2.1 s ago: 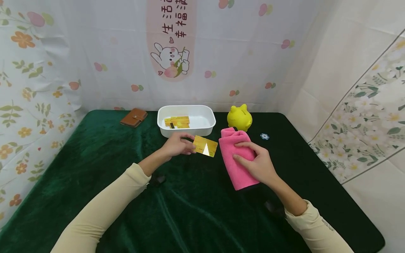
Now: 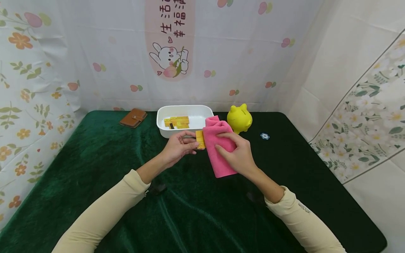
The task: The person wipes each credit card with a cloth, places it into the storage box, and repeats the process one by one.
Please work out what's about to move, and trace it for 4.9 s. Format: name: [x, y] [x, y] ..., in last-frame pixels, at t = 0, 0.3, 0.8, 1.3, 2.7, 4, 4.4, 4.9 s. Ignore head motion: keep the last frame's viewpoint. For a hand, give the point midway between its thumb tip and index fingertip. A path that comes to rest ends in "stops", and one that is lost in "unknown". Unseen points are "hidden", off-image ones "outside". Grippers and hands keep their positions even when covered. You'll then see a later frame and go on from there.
yellow credit card: [201, 140] [198, 139] [194, 131] [198, 131] [200, 132] [200, 139] stops
pink cloth: [220, 147] [217, 146] [213, 148] [221, 155] [231, 155] [231, 154] [232, 151] [233, 141]
left hand: [199, 140] [198, 139] [196, 136] [191, 132] [190, 134] [189, 135] [192, 143] [191, 143]
right hand: [219, 141] [215, 141] [211, 143] [219, 149] [230, 148] [230, 147] [231, 143] [232, 134]

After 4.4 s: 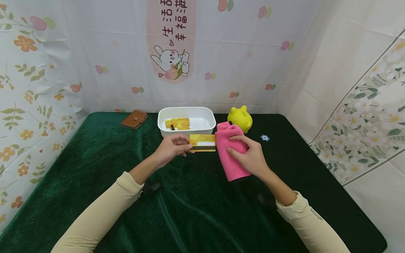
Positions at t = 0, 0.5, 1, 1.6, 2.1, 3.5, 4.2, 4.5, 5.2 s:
yellow credit card: [202, 143] [202, 141] [200, 140] [200, 139] [197, 141] [193, 133] [189, 124] [185, 121] [182, 123]
pink cloth: [233, 152] [233, 142] [224, 142] [223, 142] [217, 144] [218, 153] [229, 153] [230, 153] [237, 151]
left hand: [193, 144] [192, 144] [192, 142] [195, 141] [196, 142] [187, 133] [180, 122] [178, 120] [178, 124]
right hand: [232, 144] [232, 135] [224, 136] [221, 136] [216, 138] [216, 147] [228, 146] [229, 146] [235, 142]

